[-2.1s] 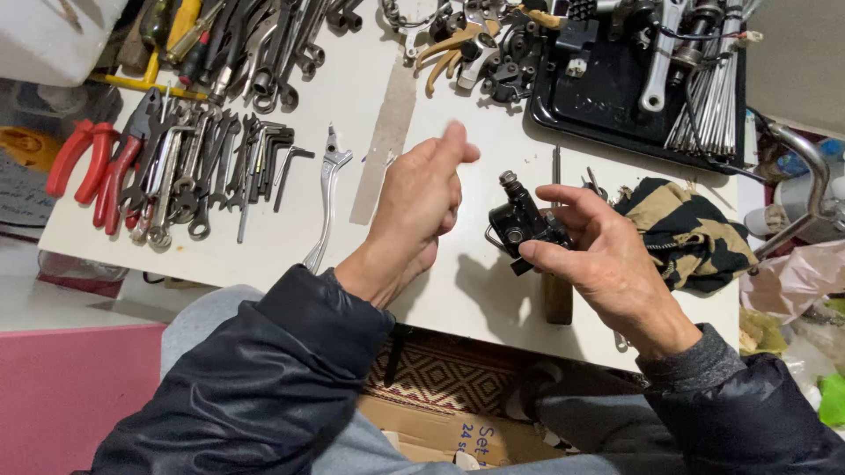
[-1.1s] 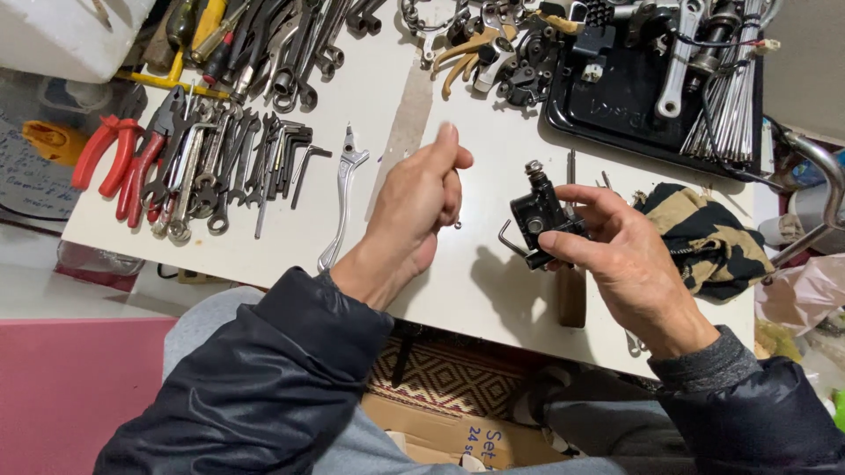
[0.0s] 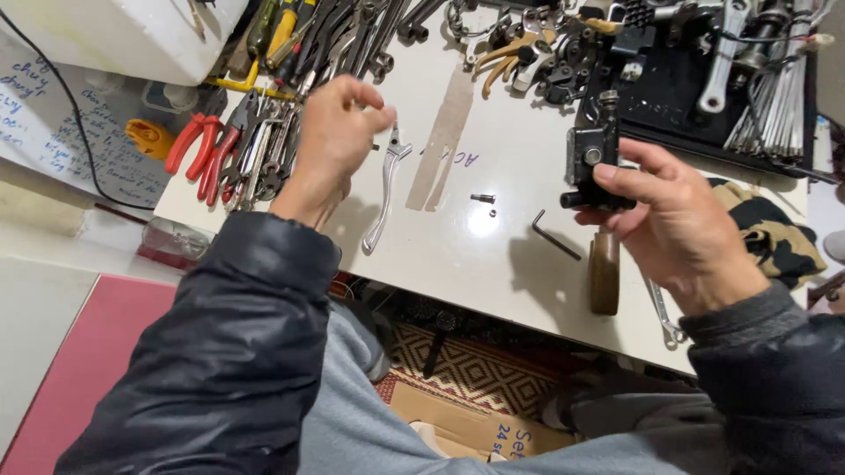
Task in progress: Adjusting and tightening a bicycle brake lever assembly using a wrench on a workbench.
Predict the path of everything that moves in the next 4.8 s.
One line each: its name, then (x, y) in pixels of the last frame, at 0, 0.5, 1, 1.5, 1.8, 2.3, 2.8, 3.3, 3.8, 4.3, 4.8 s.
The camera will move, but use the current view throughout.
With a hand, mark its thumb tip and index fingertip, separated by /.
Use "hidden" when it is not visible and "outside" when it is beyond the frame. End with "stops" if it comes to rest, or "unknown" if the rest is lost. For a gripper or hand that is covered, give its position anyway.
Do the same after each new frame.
black brake master cylinder: (594, 161) (622, 168) (627, 157) (635, 148) (626, 161) (626, 160) (638, 149) (633, 155) (623, 160) (615, 162) (602, 160)
silver brake lever: (388, 191) (390, 191) (394, 188) (476, 188) (483, 198) (489, 200) (501, 212) (502, 212) (501, 215) (499, 216) (494, 215)
left hand: (387, 116)/(380, 105) (400, 159)/(387, 156) (413, 142)/(398, 149) (511, 140)/(508, 122) (538, 160)/(529, 135) (541, 135)/(558, 150) (566, 171)/(573, 166) (569, 168)/(577, 158) (569, 169)/(579, 165) (566, 163)/(571, 188) (560, 160)/(563, 183)
right hand: (603, 175)/(615, 138) (637, 166)/(619, 169) (628, 170)/(620, 145) (635, 147)/(646, 149) (646, 137)/(613, 153) (643, 135)/(614, 157) (635, 143)/(620, 157) (631, 145)/(621, 149) (625, 147)/(619, 165) (622, 146)/(630, 190) (596, 177)/(607, 195)

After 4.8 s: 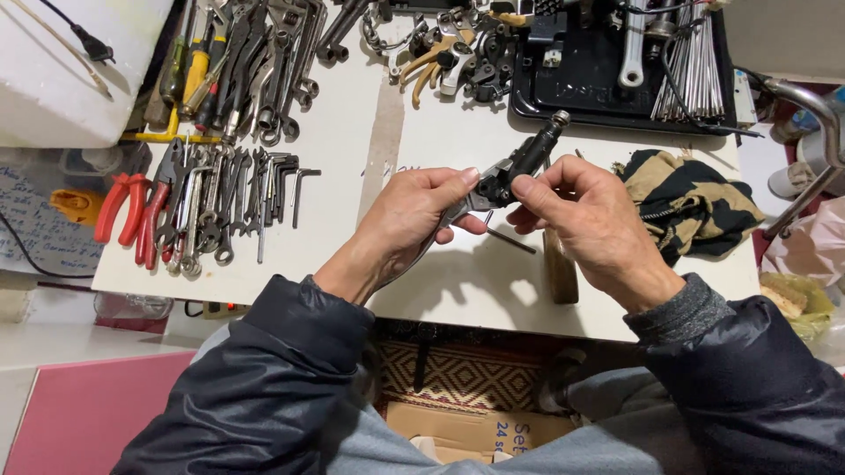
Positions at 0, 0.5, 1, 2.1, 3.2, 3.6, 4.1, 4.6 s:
black brake master cylinder: (520, 165) (520, 171) (517, 172) (515, 177) (494, 151) (503, 161) (509, 158) (498, 157)
silver brake lever: (433, 232) (439, 239) (435, 238) (444, 239) (453, 245) (467, 255) (485, 268) (476, 263)
left hand: (480, 172)/(490, 192) (478, 172)/(486, 193) (479, 175)/(491, 185) (482, 178)/(472, 194) (478, 171)/(472, 181) (496, 194)/(461, 190) (503, 198)/(511, 208) (499, 201)/(499, 197)
right hand: (518, 182)/(533, 198) (512, 185)/(537, 206) (526, 196)/(536, 201) (517, 208)/(532, 213) (510, 185)/(510, 172) (500, 174)/(510, 183) (509, 175)/(506, 164) (507, 175)/(494, 160)

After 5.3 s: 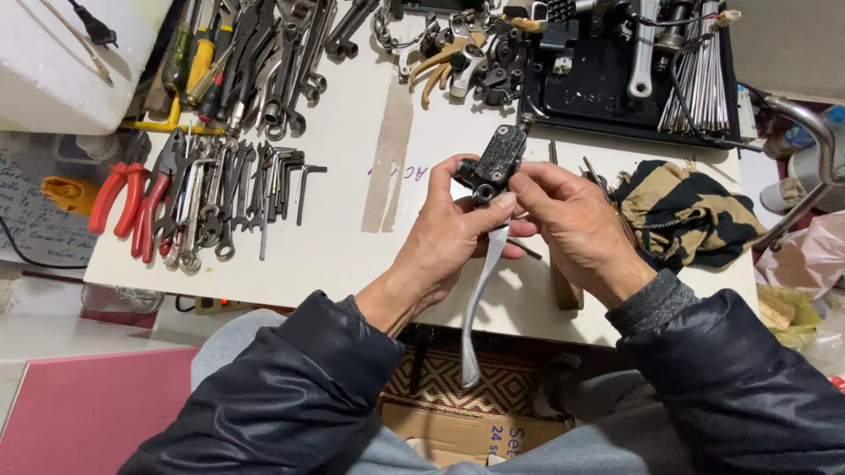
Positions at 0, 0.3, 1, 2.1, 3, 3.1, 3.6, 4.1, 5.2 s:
black brake master cylinder: (496, 161) (499, 162) (477, 143) (477, 139) (472, 142) (471, 143) (432, 126) (369, 126) (410, 120)
silver brake lever: (481, 284) (468, 278) (467, 262) (484, 252) (483, 246) (481, 250) (450, 240) (398, 247) (420, 238)
small pivot bolt: hidden hidden hidden hidden hidden hidden hidden (439, 218) (424, 166)
left hand: (513, 196)/(480, 160) (517, 199)/(480, 164) (460, 141)/(458, 143) (460, 133)/(467, 142) (450, 118)/(490, 152) (452, 119)/(487, 152) (415, 96)/(445, 115) (348, 99)/(380, 115) (385, 94)/(409, 111)
right hand: (510, 176)/(498, 170) (511, 178)/(510, 178) (465, 244)/(500, 159) (479, 249)/(495, 142) (477, 244)/(500, 150) (475, 245)/(498, 154) (485, 218)/(481, 163) (450, 225)/(453, 209) (441, 163)/(429, 160)

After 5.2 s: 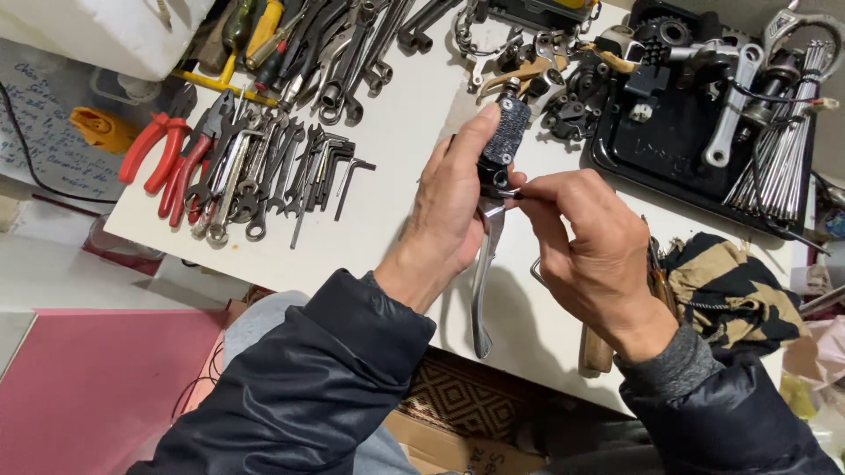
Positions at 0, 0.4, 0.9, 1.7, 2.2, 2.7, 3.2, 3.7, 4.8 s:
black brake master cylinder: (503, 139) (531, 145) (521, 146) (530, 151) (542, 155) (536, 154) (540, 146) (523, 146) (543, 132)
silver brake lever: (483, 264) (495, 266) (499, 271) (540, 270) (574, 270) (572, 218) (571, 165) (598, 221) (592, 180)
small pivot bolt: (510, 193) (531, 195) hidden hidden hidden hidden hidden hidden hidden
left hand: (491, 110)/(499, 127) (525, 120)/(521, 132) (513, 115)/(516, 128) (517, 120)/(552, 173) (557, 128)/(536, 137) (545, 136)/(549, 144) (540, 135)/(552, 158) (571, 155)/(538, 166) (569, 176)/(563, 146)
right hand: (528, 194)/(519, 188) (523, 205)/(536, 197) (535, 200)/(532, 189) (550, 191)/(539, 200) (566, 180)/(557, 181) (568, 186)/(564, 176) (578, 182)/(577, 167) (565, 191)/(580, 171) (570, 188)/(613, 179)

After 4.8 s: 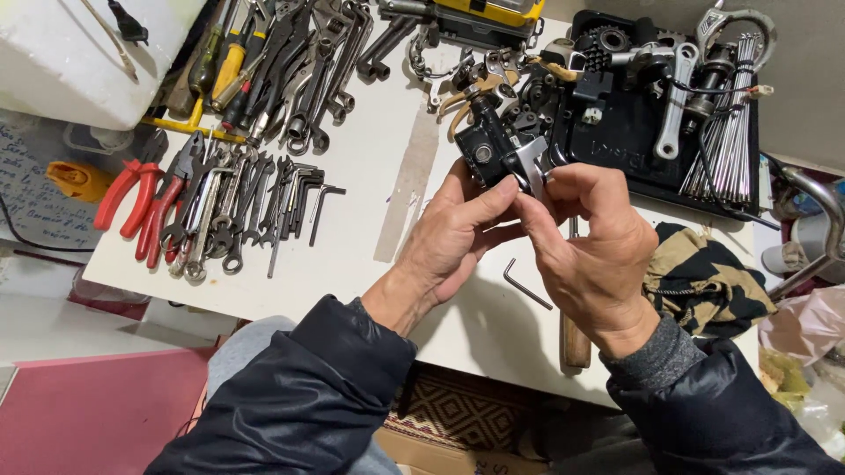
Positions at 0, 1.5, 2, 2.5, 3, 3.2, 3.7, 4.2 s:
black brake master cylinder: (488, 145) (468, 126) (470, 128) (493, 135) (499, 135) (499, 133) (502, 135) (509, 135)
silver brake lever: (539, 185) (472, 232) (473, 241) (489, 244) (493, 246) (498, 243) stops
left hand: (514, 183)/(511, 155) (463, 144)/(476, 154) (468, 146)/(475, 158) (489, 157)/(493, 164) (497, 159)/(501, 161) (502, 156)/(504, 149) (501, 159)/(505, 150) (506, 163)/(506, 145)
right hand: (521, 194)/(558, 182) (478, 265)/(482, 263) (537, 188)/(545, 163) (531, 185)/(539, 165) (539, 180)/(537, 172) (541, 178)/(537, 176) (538, 196)/(548, 174) (550, 190)/(546, 184)

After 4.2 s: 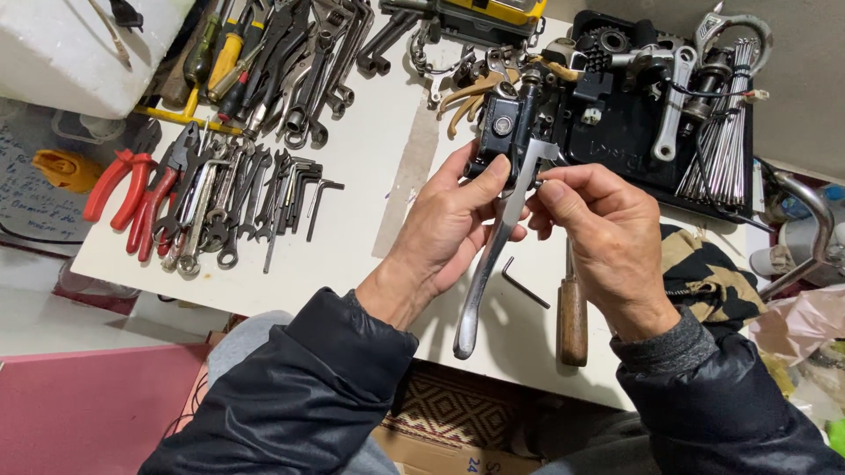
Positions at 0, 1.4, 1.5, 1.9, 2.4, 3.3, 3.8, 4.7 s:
black brake master cylinder: (508, 129) (516, 132) (515, 129) (518, 129) (515, 129) (514, 131) (516, 128) (472, 124)
silver brake lever: (496, 243) (503, 244) (503, 241) (504, 242) (501, 243) (503, 245) (501, 242) (482, 231)
left hand: (505, 157)/(505, 140) (512, 162)/(511, 143) (513, 158)/(514, 138) (516, 162)/(513, 138) (512, 162)/(509, 138) (514, 159)/(515, 142) (512, 161)/(509, 138) (475, 146)/(489, 128)
right hand: (547, 186)/(544, 179) (569, 172)/(555, 178) (555, 184)/(554, 174) (572, 164)/(540, 201) (561, 175)/(540, 203) (550, 191)/(552, 177) (555, 184)/(538, 207) (593, 183)/(591, 187)

